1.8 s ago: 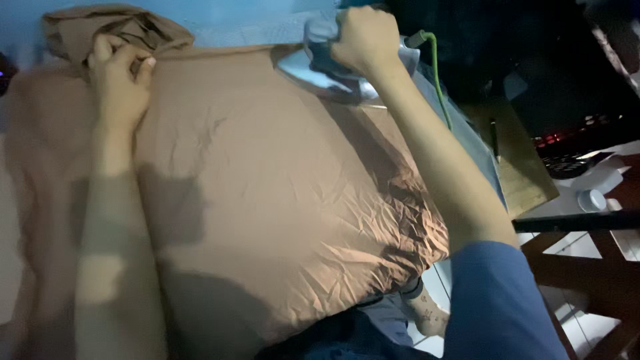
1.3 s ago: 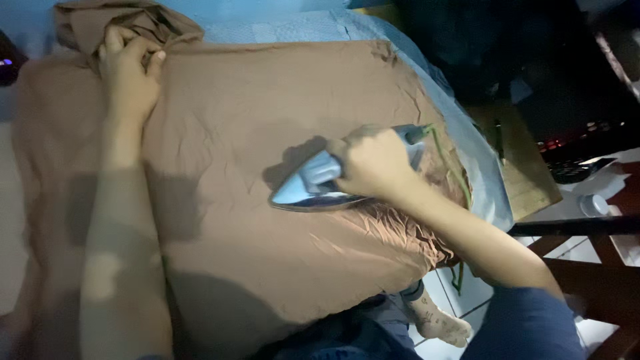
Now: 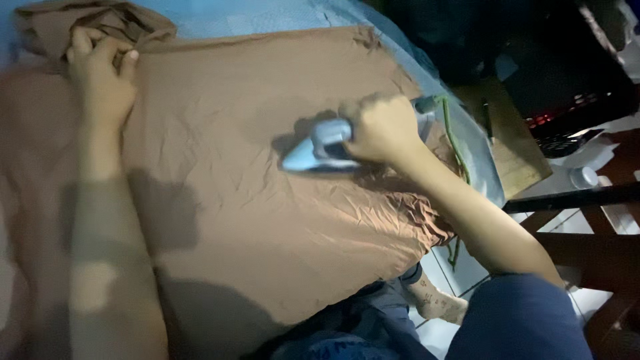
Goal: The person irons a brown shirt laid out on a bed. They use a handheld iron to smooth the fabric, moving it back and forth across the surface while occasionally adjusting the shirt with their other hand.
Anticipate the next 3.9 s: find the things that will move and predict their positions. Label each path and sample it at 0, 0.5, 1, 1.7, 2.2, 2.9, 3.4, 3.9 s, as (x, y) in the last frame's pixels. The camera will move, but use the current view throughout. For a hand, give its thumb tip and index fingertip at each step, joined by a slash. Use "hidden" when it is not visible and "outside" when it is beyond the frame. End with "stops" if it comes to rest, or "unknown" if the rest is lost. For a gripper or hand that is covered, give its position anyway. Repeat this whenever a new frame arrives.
light blue clothes iron with green cord: (352, 143) (350, 158) (282, 89) (202, 81) (194, 84) (165, 99) (94, 65) (94, 63)
brown shirt: (222, 182) (222, 182) (222, 182) (207, 190) (201, 173) (197, 190) (186, 183) (186, 183)
left hand: (131, 62)/(126, 58) (133, 52)/(129, 47) (124, 44)/(116, 40) (71, 24)/(62, 20) (40, 95)/(34, 71) outside outside outside
right hand: (346, 131)/(349, 118) (348, 159)/(338, 138) (274, 73)/(277, 55) (182, 53)/(188, 51) (182, 65)/(187, 51) (148, 82)/(134, 61) (72, 30)/(87, 33) (56, 23)/(70, 21)

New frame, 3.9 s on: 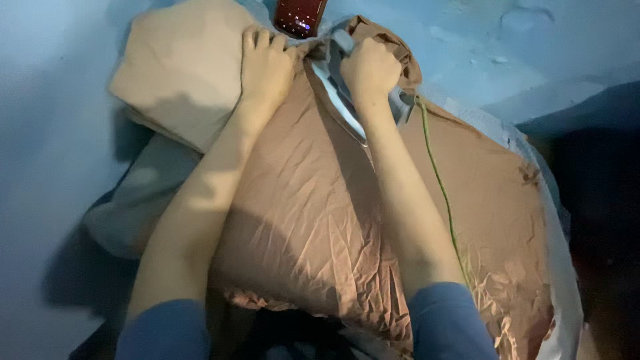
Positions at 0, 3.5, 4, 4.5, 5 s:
light blue clothes iron with green cord: (356, 88) (409, 275) (406, 270) (523, 310) (508, 266)
right hand: (359, 57)/(365, 59) (402, 284)/(409, 266) (397, 273)/(405, 261) (527, 294)/(538, 288) (517, 244)/(528, 242)

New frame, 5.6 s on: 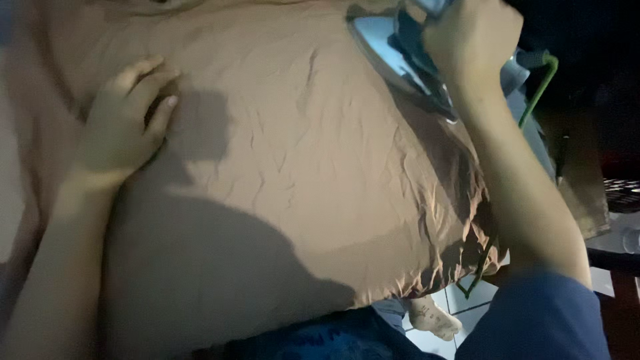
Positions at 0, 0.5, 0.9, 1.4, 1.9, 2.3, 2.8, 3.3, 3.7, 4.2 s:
light blue clothes iron with green cord: (432, 58) (427, 41) (430, 177) (470, 140) (451, 180) (434, 219) (450, 129) (460, 45) (454, 95) (461, 61)
left hand: (173, 99)/(168, 77) (190, 85)/(192, 66) (193, 90)/(194, 70) (304, 227)/(316, 191) (303, 211)/(314, 176) (301, 184)/(301, 144) (302, 176)/(311, 141) (306, 173)/(313, 138) (304, 153)/(298, 103) (297, 144)/(289, 100)
right hand: (449, 11)/(452, 17) (437, 14)/(444, 16) (434, 170)/(439, 145) (484, 112)/(494, 103) unknown

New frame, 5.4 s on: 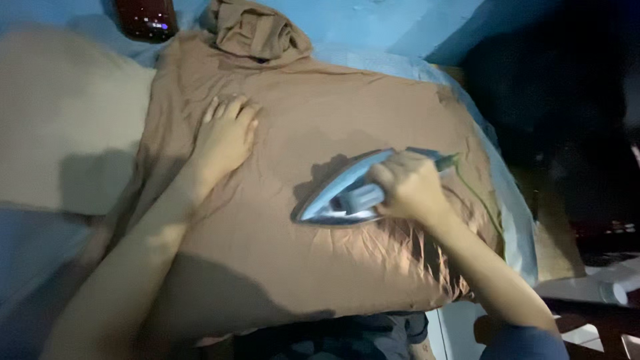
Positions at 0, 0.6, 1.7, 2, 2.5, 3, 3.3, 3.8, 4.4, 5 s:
light blue clothes iron with green cord: (368, 190) (334, 103) (350, 206) (348, 126) (360, 85) (447, 97) (432, 118) (375, 132) (350, 167) (345, 199)
left hand: (254, 124)/(257, 105) (248, 114)/(247, 92) (243, 105)/(246, 84) (241, 109)/(245, 87) (241, 107)/(244, 86) (240, 106)/(243, 85) (239, 107)/(241, 87) (242, 108)/(245, 88) (240, 111)/(244, 92) (237, 109)/(242, 89)
right hand: (377, 191)/(379, 175) (331, 81)/(335, 71) (345, 198)/(350, 178) (347, 109)/(352, 101) (360, 60)/(368, 56) (453, 67)/(464, 69) (434, 96)/(439, 90) (373, 116)/(376, 105) (345, 153)/(351, 144) (340, 184)/(348, 175)

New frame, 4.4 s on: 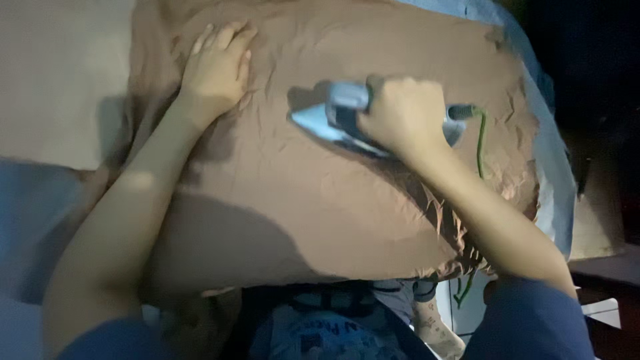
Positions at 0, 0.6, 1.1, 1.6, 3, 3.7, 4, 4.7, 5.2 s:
light blue clothes iron with green cord: (372, 122) (364, 159) (347, 78) (399, 186) (479, 189) (449, 161) (482, 97) (511, 120) (531, 134)
left hand: (246, 53)/(250, 29) (243, 51)/(247, 25) (243, 50)/(247, 21) (239, 56)/(245, 27) (214, 73)/(218, 48) (222, 74)/(224, 48) (225, 74)/(225, 51) (232, 74)/(231, 51) (223, 73)/(223, 51)
right hand: (367, 105)/(374, 94) (359, 142)/(369, 132) (344, 58)/(352, 49) (398, 191)/(393, 173) (486, 187)/(486, 168) (448, 152)/(458, 136) (497, 78)/(501, 69) unknown

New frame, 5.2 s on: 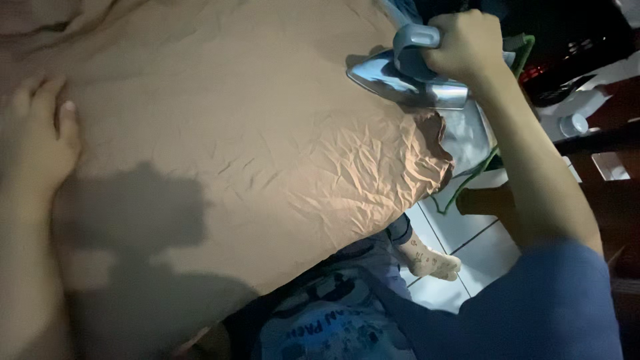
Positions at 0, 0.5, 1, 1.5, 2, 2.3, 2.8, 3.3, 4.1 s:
light blue clothes iron with green cord: (425, 72) (357, 184) (396, 113) (376, 117) (372, 113) (350, 86) (289, 164) (231, 64) (157, 51)
left hand: (64, 107)/(52, 80) (60, 101)/(51, 79) (50, 107)/(39, 82) (45, 106)/(37, 80) (49, 106)/(33, 82) (44, 96)/(26, 64) (54, 76)/(43, 42) (41, 67)/(25, 26) outside
right hand: (429, 47)/(432, 33) (360, 194)/(363, 182) (399, 90)/(407, 82) (376, 104)/(382, 90) (370, 117)/(375, 102) (360, 61)/(362, 48) (295, 189)/(293, 169) (228, 41)/(222, 19) (120, 14)/outside

